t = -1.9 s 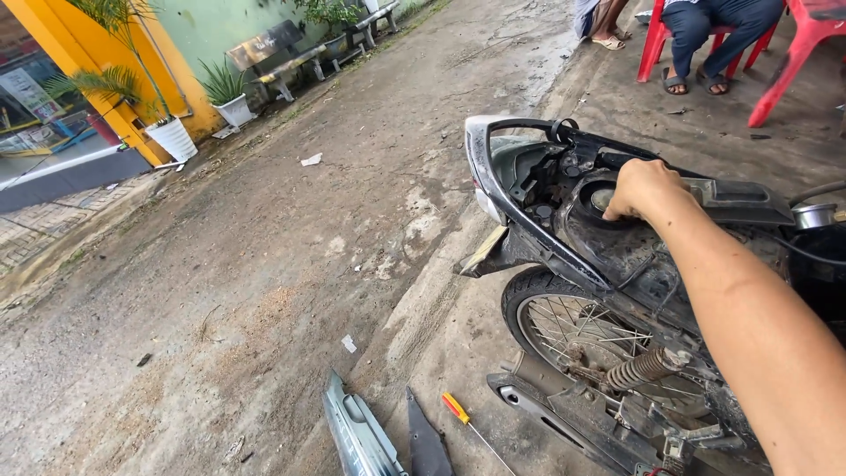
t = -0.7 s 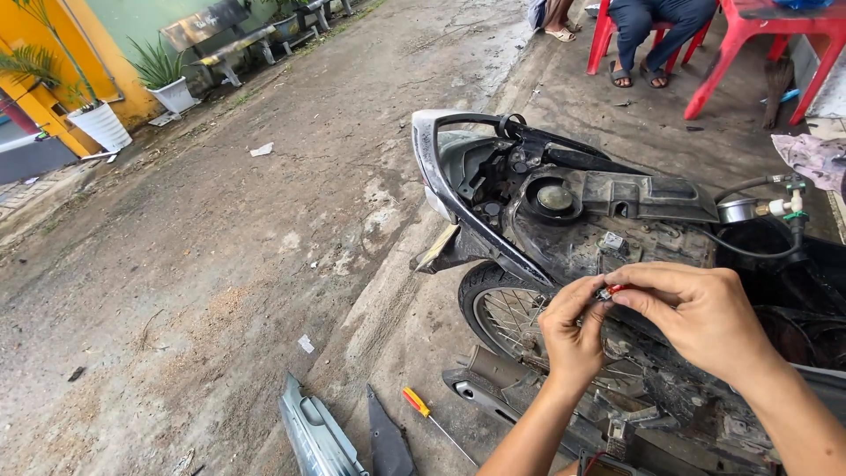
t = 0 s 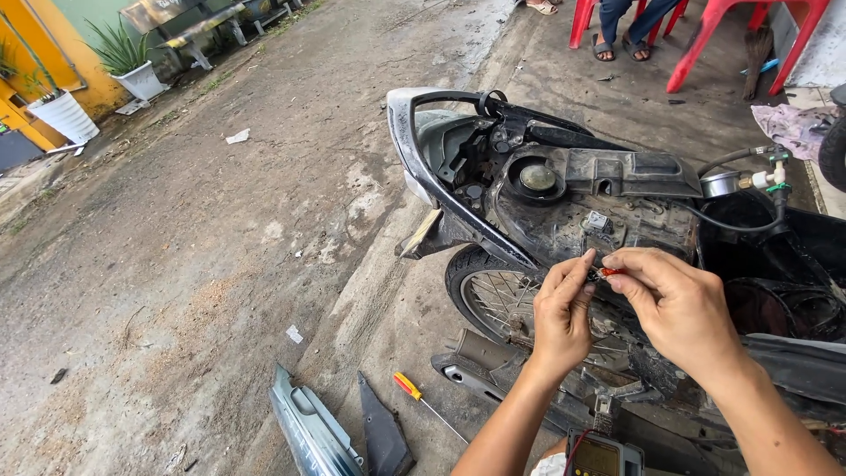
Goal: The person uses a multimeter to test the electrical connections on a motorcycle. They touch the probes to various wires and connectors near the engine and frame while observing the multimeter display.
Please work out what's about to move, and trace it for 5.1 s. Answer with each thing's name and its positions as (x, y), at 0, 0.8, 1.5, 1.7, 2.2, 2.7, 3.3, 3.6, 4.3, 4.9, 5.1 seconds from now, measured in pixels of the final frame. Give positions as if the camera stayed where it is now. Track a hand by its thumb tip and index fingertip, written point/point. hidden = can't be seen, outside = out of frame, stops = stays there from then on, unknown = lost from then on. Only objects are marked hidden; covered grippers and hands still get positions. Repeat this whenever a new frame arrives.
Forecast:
small orange bulb: (608, 271) (605, 275) hidden hidden hidden (541, 275) (517, 284) (513, 273) stops
black cable plug: (592, 275) (592, 276) (589, 282) (591, 275) (590, 277) (556, 272) (539, 274) stops
left hand: (590, 283)/(591, 252) (592, 285)/(593, 253) (592, 284)/(591, 254) (590, 283)/(587, 253) (588, 285)/(589, 254) (567, 279)/(549, 255) (556, 290)/(507, 267) (542, 325)/(500, 297) outside outside outside
right hand: (611, 279)/(609, 260) (610, 283)/(606, 263) (607, 293)/(595, 277) (608, 290)/(597, 273) (609, 293)/(596, 276) (663, 380)/(665, 340) outside outside outside outside outside

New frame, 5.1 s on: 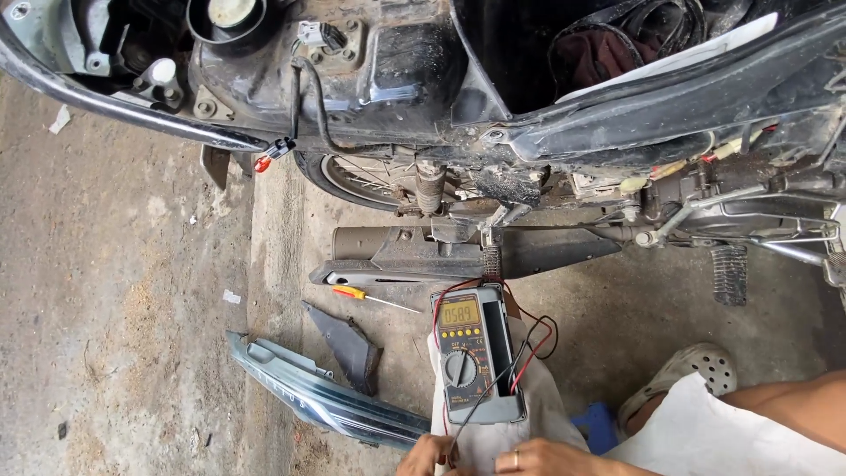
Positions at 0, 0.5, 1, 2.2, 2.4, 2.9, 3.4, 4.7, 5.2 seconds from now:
gray digital multimeter: (476, 354) (499, 384) (484, 383) (335, 354) (275, 424) (470, 395) (550, 386) stops
red test probe: hidden (556, 345) (616, 367) (596, 363) (696, 312) (644, 260) (631, 232) (707, 251) (704, 227)
black test probe: hidden (580, 305) (624, 334) (595, 352) (612, 317) (654, 229) (643, 207) (631, 230) (619, 237)
left hand: (458, 462)/(457, 455) (547, 312)/(537, 282) (509, 325)/(495, 321) (257, 295)/(313, 279) (219, 315)/(309, 331) (551, 448)/(561, 422) (597, 305)/(592, 284) (646, 198)/(646, 195) (645, 195)/(652, 201)
right hand: outside (568, 316)/(544, 325) (628, 363)/(595, 381) (581, 385)/(581, 346) (668, 327)/(654, 311) (644, 244)/(626, 241) (633, 218)/(623, 216) (693, 252)/(673, 255) (707, 230)/(678, 243)

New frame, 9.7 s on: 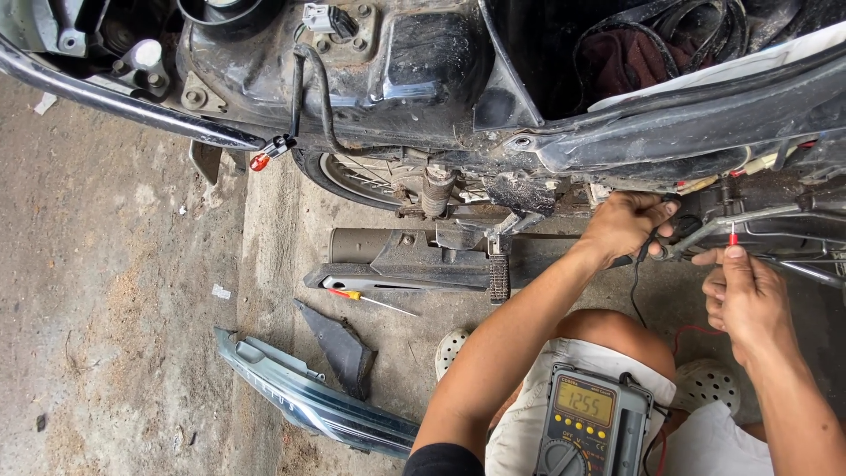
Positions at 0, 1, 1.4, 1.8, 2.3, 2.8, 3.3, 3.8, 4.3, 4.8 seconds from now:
red test probe: (732, 239) (667, 220) (668, 217) (669, 213) (670, 214) (669, 212) (671, 213) (676, 230) (673, 212) (695, 193)
black test probe: (646, 246) (613, 245) (613, 246) (609, 248) (607, 249) (606, 249) (606, 246) (565, 196) stops
sleeved wire with green connector: hidden (654, 197) (654, 197) (654, 197) (654, 197) (654, 197) (654, 197) (654, 197) (636, 187) (646, 189)
left hand: (674, 208)/(668, 203) (612, 220)/(623, 224) (612, 220)/(624, 223) (612, 223)/(622, 224) (613, 220)/(623, 223) (613, 219)/(622, 222) (610, 220)/(612, 231) (594, 186)/(581, 177) (601, 200)/(585, 189) (606, 194)/(581, 179)
right hand: (731, 244)/(696, 264) (669, 213)/(642, 215) (670, 209)/(649, 216) (662, 212)/(651, 218) (664, 210)/(651, 218) (664, 209)/(649, 217) (667, 213)/(649, 223) (645, 225)/(665, 193) (640, 205)/(661, 189) (669, 194)/(665, 191)

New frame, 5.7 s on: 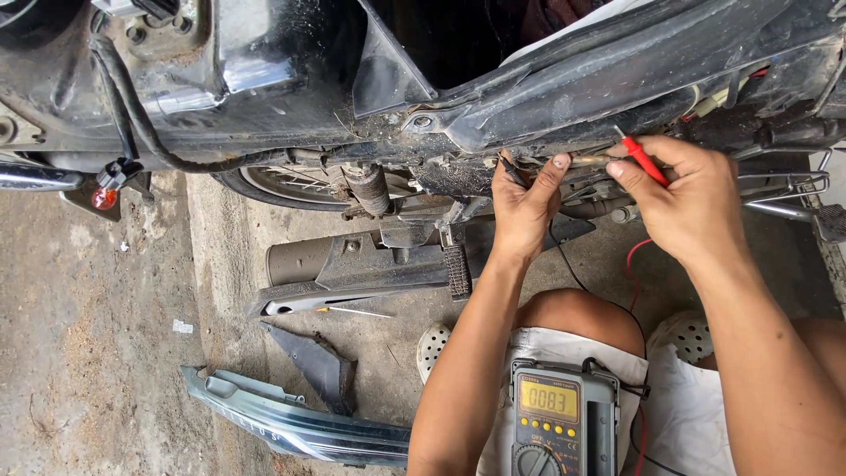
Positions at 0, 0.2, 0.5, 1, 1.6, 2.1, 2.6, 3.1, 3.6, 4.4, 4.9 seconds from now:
red test probe: (644, 160) (645, 159) (646, 166) (623, 204) (661, 185) (656, 181) (649, 182) (690, 205) (639, 185) (617, 171) (621, 172)
black test probe: (514, 172) (510, 178) (501, 185) (509, 185) (505, 188) (514, 189) (532, 202) (579, 209) (561, 182) (548, 201) (544, 207)
left hand: (562, 158)/(534, 175) (561, 168)/(568, 161) (546, 174)/(515, 181) (534, 174)/(537, 172) (522, 170)/(522, 161) (529, 169)/(529, 174) (560, 182)/(557, 189) (604, 197)/(591, 176) (595, 176)/(594, 162) (578, 194)/(579, 174) (573, 191)/(582, 179)
right hand: (613, 165)/(615, 149) (613, 158)/(618, 146) (616, 170)/(618, 152) (585, 206)/(585, 197) (638, 174)/(618, 162) (638, 174)/(637, 150) (636, 175)/(625, 159) (662, 200)/(638, 203) (624, 180)/(613, 165) (606, 159)/(619, 160) (606, 160)/(621, 168)

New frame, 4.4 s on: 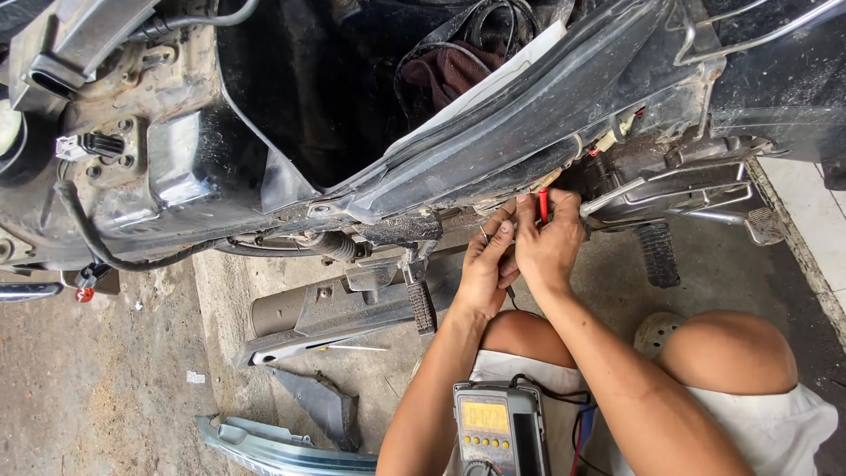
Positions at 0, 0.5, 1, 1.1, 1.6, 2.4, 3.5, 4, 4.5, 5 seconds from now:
red test probe: (543, 205) (546, 206) (546, 207) (547, 207) (545, 203) (564, 219) (552, 234) (541, 225) (550, 232) (552, 231)
black test probe: (486, 238) (484, 244) (492, 244) (493, 242) (478, 239) (502, 225) (501, 225) (503, 222) (510, 220) (512, 219)
sleeved wire with green connector: (527, 193) (526, 199) (530, 199) (530, 195) (515, 205) (555, 206) (554, 208) (552, 203) (557, 204) (571, 204)
left hand: (509, 231)/(513, 211) (504, 228)/(516, 215) (515, 216)/(521, 204) (512, 213)/(518, 199) (499, 218)/(512, 229) (529, 204)/(527, 226) (527, 204)/(520, 221) (529, 209)/(529, 223) (539, 210)/(543, 210) (536, 208)/(548, 207)
right hand: (531, 196)/(545, 195) (532, 197)/(546, 203) (542, 205)/(545, 200) (543, 204)/(545, 198) (533, 203)/(541, 198) (543, 219)/(548, 208) (547, 232)/(556, 215) (539, 231)/(556, 206) (540, 224)/(531, 211) (551, 233)/(547, 206)

